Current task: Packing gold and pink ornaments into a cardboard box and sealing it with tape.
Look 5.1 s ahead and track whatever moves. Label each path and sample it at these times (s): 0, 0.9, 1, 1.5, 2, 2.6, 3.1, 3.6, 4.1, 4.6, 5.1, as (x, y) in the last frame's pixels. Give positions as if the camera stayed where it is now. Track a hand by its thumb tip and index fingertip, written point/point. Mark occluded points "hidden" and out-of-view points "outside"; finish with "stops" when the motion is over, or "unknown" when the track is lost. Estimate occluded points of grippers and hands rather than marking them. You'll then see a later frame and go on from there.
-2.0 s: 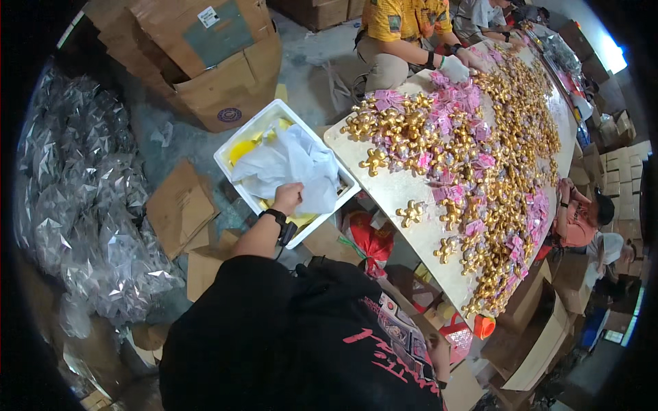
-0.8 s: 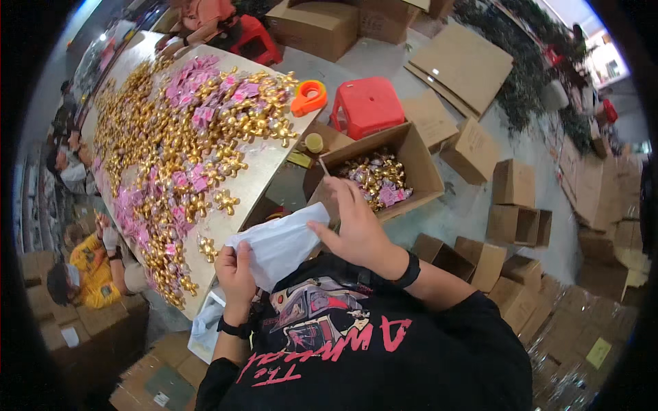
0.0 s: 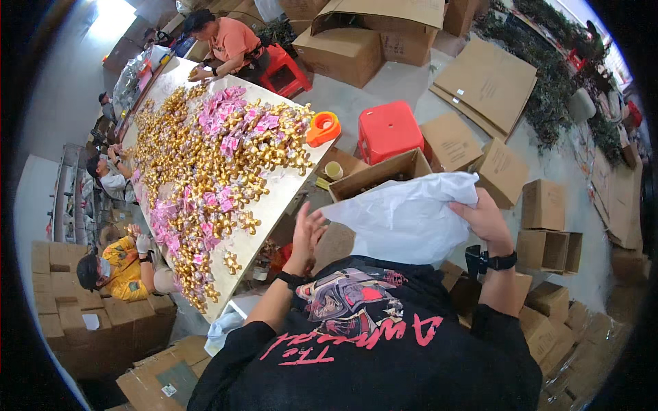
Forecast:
white wrapping sheet: (406, 218) (490, 244) (490, 236) (461, 210) (450, 221) (430, 215) (425, 199) (421, 188) (420, 197) (424, 213) (429, 235)
left hand: (306, 221)/(308, 204) (439, 189)/(459, 196) (435, 185)/(448, 185) (381, 193)/(388, 183) (394, 199)/(398, 185) (380, 192)/(385, 191) (348, 179)/(356, 173) (355, 200)/(359, 190) (355, 195)/(371, 187) (328, 186)/(365, 187) (404, 210)/(400, 209)
right hand: (450, 206)/(445, 196) (551, 258)/(549, 232) (549, 250)/(553, 217) (515, 218)/(516, 205) (504, 226)/(505, 203) (485, 223)/(479, 196) (480, 209)/(485, 184) (477, 197)/(481, 175) (468, 191)/(470, 174) (466, 205)/(466, 190) (464, 266)/(463, 261)

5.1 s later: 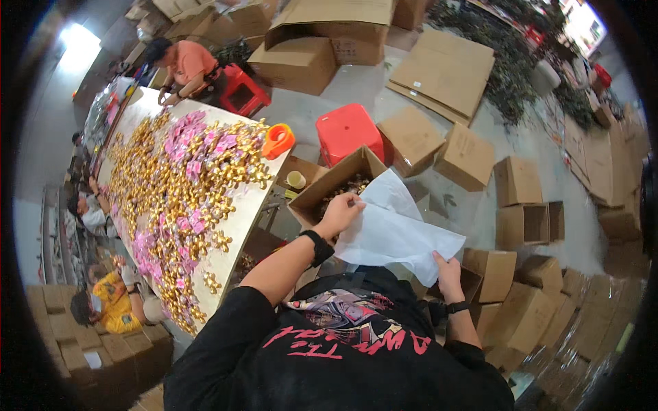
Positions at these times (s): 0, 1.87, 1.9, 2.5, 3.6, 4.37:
white wrapping sheet: (394, 228) (353, 206) (355, 205) (360, 201) (368, 212) (354, 210)
left hand: (364, 208)/(360, 207) (325, 226)/(317, 225) (326, 227)/(319, 226) (359, 226)/(353, 225) (364, 235)/(347, 228) (329, 248)/(332, 237)
right hand: (436, 254)/(435, 249) (342, 215)/(363, 187) (341, 215)/(363, 186) (351, 217)/(361, 195) (367, 227)/(381, 199) (385, 219)/(390, 214)

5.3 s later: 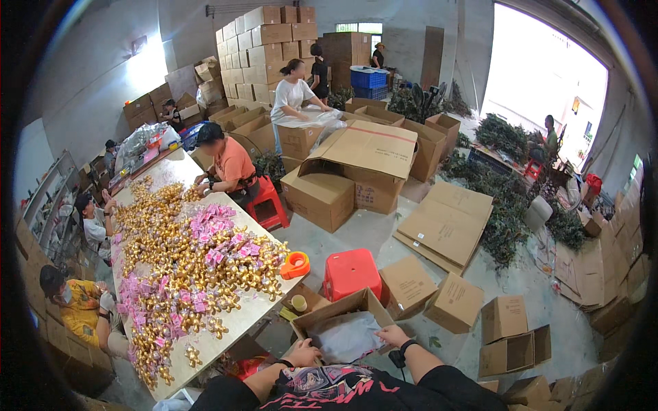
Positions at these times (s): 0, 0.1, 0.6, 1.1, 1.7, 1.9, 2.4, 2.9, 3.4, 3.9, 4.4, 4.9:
right hand: (374, 333)/(380, 338) (375, 332)/(381, 338) (355, 348)/(354, 354) (378, 330)/(366, 338) (384, 329)/(372, 334) (401, 329)/(385, 333) (384, 321)/(374, 331) (383, 322)/(379, 324) (394, 326)/(385, 335) (378, 337)/(379, 342) (351, 348)/(350, 352) (328, 367)/(335, 363)

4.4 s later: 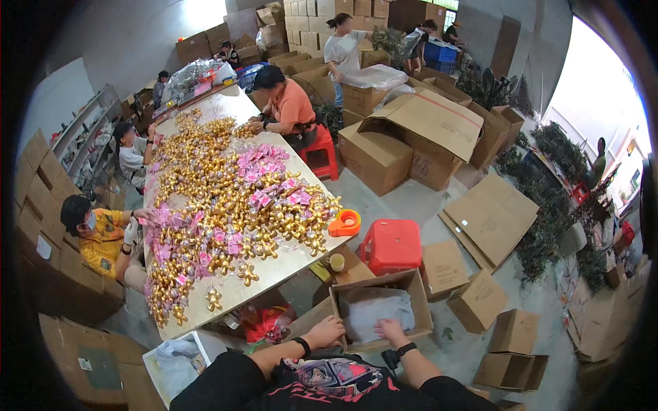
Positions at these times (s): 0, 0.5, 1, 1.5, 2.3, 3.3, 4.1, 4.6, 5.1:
bunch of gold ornaments with pink tags: hidden hidden hidden hidden (167, 297) (178, 265) (194, 180) (367, 246) (393, 312)
left hand: (338, 347)/(342, 334) (273, 320)/(264, 304) (194, 362)/(185, 366) (214, 367)/(217, 367) (196, 374)/(197, 381) (168, 276)/(161, 277) (176, 173)/(176, 164) (359, 223)/(367, 214) (314, 249)/(313, 245)
right hand: (378, 320)/(376, 324) (350, 335)/(357, 332) (363, 334)/(373, 332) (364, 310)/(371, 306) (384, 294)/(389, 294) (363, 326)/(379, 309) (338, 322)/(351, 316) (342, 342)/(354, 335) (347, 340)/(352, 334)

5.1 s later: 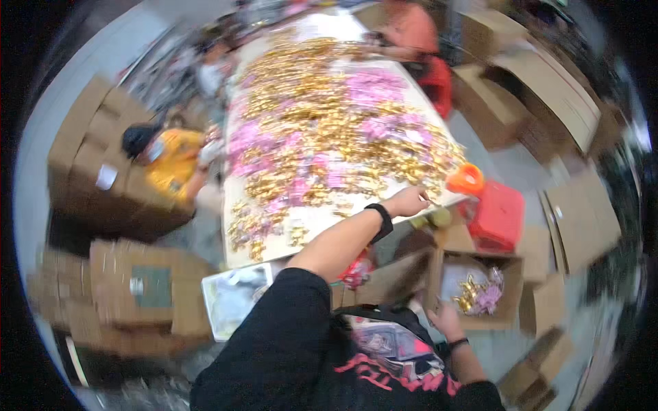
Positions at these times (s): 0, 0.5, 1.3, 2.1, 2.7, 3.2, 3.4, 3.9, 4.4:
bunch of gold ornaments with pink tags: (255, 224) (233, 222) (242, 224) (247, 220) (250, 225) (253, 224) (250, 192) (362, 177) (460, 283)
left hand: (426, 201)/(424, 195) (264, 217)/(250, 215) (278, 209)/(271, 206) (256, 211)/(253, 209) (276, 228)/(259, 218) (241, 208)/(239, 208) (226, 184)/(231, 183) (338, 167)/(350, 155) (414, 259)/(415, 243)
right hand: (428, 309)/(433, 303) (444, 308)/(449, 306) (437, 308)/(440, 303) (428, 307)/(433, 301) (437, 310)/(442, 308) (434, 308)/(440, 306) (431, 308)/(438, 307) (419, 303)/(427, 300) (422, 307)/(428, 301)

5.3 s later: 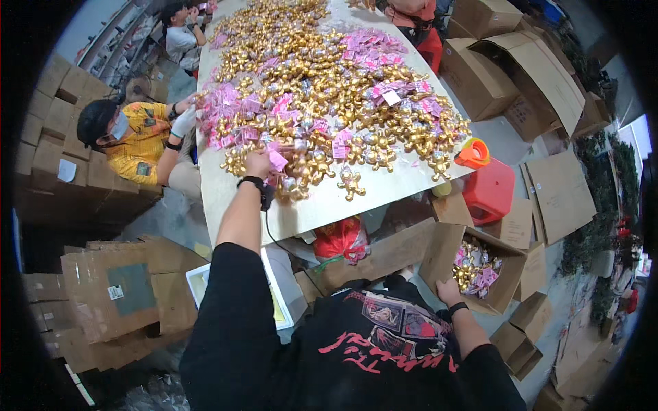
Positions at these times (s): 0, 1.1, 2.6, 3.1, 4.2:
bunch of gold ornaments with pink tags: (288, 170) (511, 273) (473, 265) (473, 265) hidden
bunch of gold ornaments with pink tags: hidden (362, 185) (257, 161) (407, 154) (513, 267)
left hand: (273, 149)/(274, 150) (497, 257)/(495, 247) (230, 141)/(233, 142) (383, 107)/(388, 107) (377, 268)/(370, 266)
right hand: (439, 282)/(442, 278) (421, 285)/(424, 281) (432, 278)/(436, 273) (426, 280)/(432, 268) (440, 270)/(459, 250)

